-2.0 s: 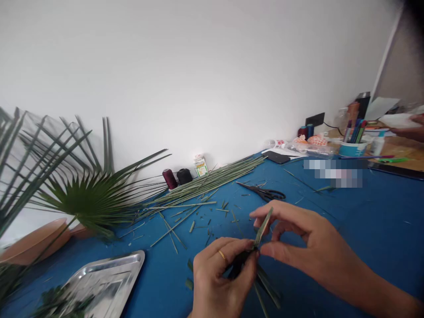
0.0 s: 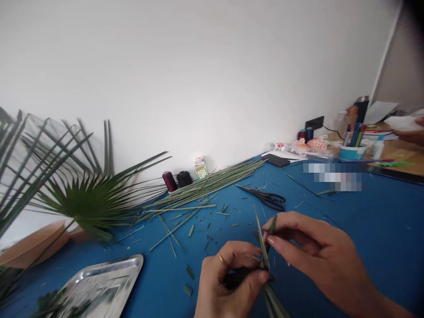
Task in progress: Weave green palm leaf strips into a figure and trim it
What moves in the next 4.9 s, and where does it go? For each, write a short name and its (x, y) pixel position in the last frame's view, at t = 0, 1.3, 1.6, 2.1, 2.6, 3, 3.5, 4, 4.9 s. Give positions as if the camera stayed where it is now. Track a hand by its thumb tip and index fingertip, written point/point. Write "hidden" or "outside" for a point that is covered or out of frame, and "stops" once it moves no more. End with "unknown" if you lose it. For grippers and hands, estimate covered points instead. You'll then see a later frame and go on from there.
woven green palm leaf figure: (266, 267) (260, 269) (265, 269) (264, 274) (264, 268) (261, 268) (250, 264) (251, 261) (252, 255)
left hand: (268, 274)/(259, 259) (257, 270)/(257, 266) (271, 271)/(267, 267) (255, 270)/(276, 272) (271, 268)/(282, 275) (272, 267)/(242, 246) (264, 262)/(252, 247) (265, 259)/(247, 257) (250, 244)/(244, 244)
right hand: (268, 236)/(266, 238) (283, 259)/(267, 274) (279, 247)/(264, 252) (275, 268)/(256, 262) (248, 228)/(258, 241) (243, 223)/(249, 237) (248, 257)/(243, 231) (248, 226)/(259, 245) (249, 231)/(250, 238)

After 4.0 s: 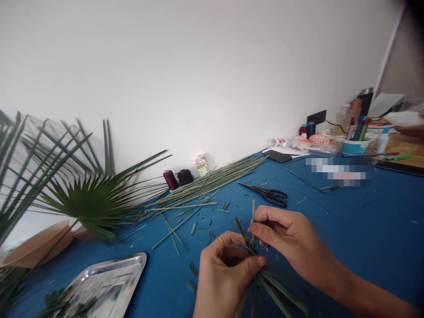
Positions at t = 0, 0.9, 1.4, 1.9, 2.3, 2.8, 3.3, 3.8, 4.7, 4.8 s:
woven green palm leaf figure: (254, 259) (254, 253) (257, 250) (258, 259) (256, 256) (261, 259) (262, 265) (259, 262) (250, 249) (250, 249)
left hand: (268, 256)/(250, 255) (253, 241)/(247, 241) (244, 236)/(239, 245) (250, 244)/(245, 249) (250, 244)/(240, 247) (257, 247)/(245, 246) (267, 261)/(248, 246) (264, 256)/(250, 244) (242, 247)/(242, 242) (243, 248)/(242, 241)
right hand: (251, 223)/(262, 242) (252, 228)/(253, 236) (250, 235)/(245, 232) (252, 249)/(244, 240) (252, 246)/(248, 244) (259, 245)/(258, 252) (259, 246)/(269, 258) (261, 246)/(268, 262) stops

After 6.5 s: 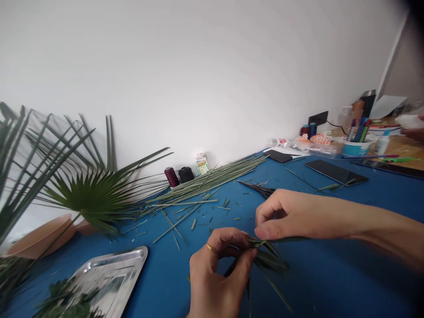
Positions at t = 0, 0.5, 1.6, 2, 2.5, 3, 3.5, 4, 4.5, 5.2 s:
woven green palm leaf figure: (257, 250) (258, 250) (255, 250) (249, 248) (246, 245) (247, 241) (250, 245) (244, 247) (248, 247) (252, 252)
left hand: (251, 247)/(249, 243) (257, 252)/(251, 238) (260, 255)/(257, 225) (245, 245)/(241, 216) (238, 244)/(233, 217) (250, 239)/(244, 237) (252, 239)/(246, 234) (239, 236)/(241, 239) (249, 241)/(246, 243) (255, 247)/(246, 251)

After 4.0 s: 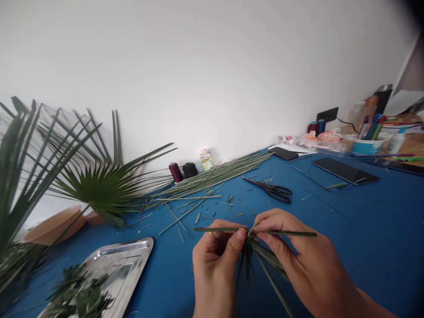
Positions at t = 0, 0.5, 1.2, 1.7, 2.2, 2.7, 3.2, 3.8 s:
woven green palm leaf figure: (250, 241) (254, 241) (258, 246) (252, 240) (229, 223) (226, 221) (239, 230) (241, 226)
left hand: (245, 230)/(246, 233) (255, 236)/(252, 237) (262, 241)/(253, 245) (252, 228)/(243, 234) (225, 210)/(224, 213) (224, 209)/(222, 211) (239, 216)/(235, 223) (247, 223)/(241, 210)
right hand: (267, 231)/(257, 235) (267, 222)/(255, 229) (268, 224)/(255, 231) (260, 214)/(253, 223) (230, 254)/(235, 270) unknown

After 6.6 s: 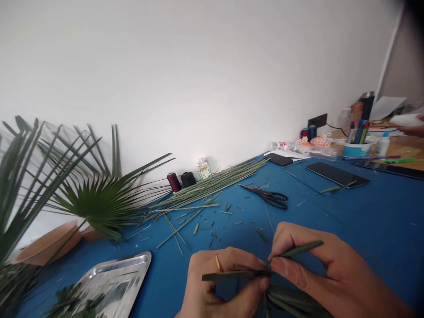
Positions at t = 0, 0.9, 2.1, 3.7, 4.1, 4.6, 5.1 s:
woven green palm leaf figure: (268, 281) (266, 285) (252, 266) (242, 244) (246, 255) (236, 249) (236, 244)
right hand: (272, 253)/(278, 272) (259, 248)/(272, 267) (250, 222)/(259, 240) (279, 254)/(269, 233) (268, 237)/(269, 250) (261, 198)/(249, 200) (242, 215)/(237, 223)

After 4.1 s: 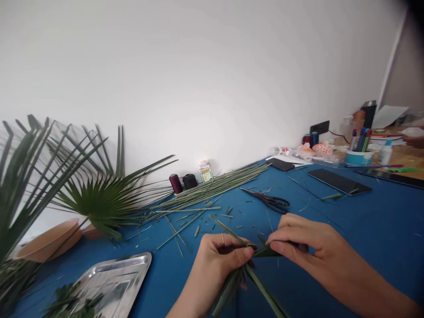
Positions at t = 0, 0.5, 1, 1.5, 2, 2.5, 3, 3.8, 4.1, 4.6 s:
woven green palm leaf figure: (248, 257) (237, 252) (237, 247) (238, 239) (240, 221) (220, 217) (222, 218) (223, 218) (227, 217) (234, 233)
left hand: (258, 250)/(258, 257) (245, 247)/(251, 244) (244, 245)/(240, 244) (241, 234)/(242, 236) (220, 223)/(236, 220) (220, 216)/(220, 218) (225, 217)/(223, 222) (219, 215)/(229, 219) (224, 221)/(222, 224) (226, 236)/(221, 248)
right hand: (270, 240)/(271, 254) (263, 202)/(251, 204) (244, 218)/(239, 226) (243, 225)/(242, 231) (245, 203)/(242, 208) (237, 210)/(232, 215) (236, 214)/(235, 225) (236, 214)/(233, 220) (239, 212)/(236, 213) (243, 212)/(243, 215)

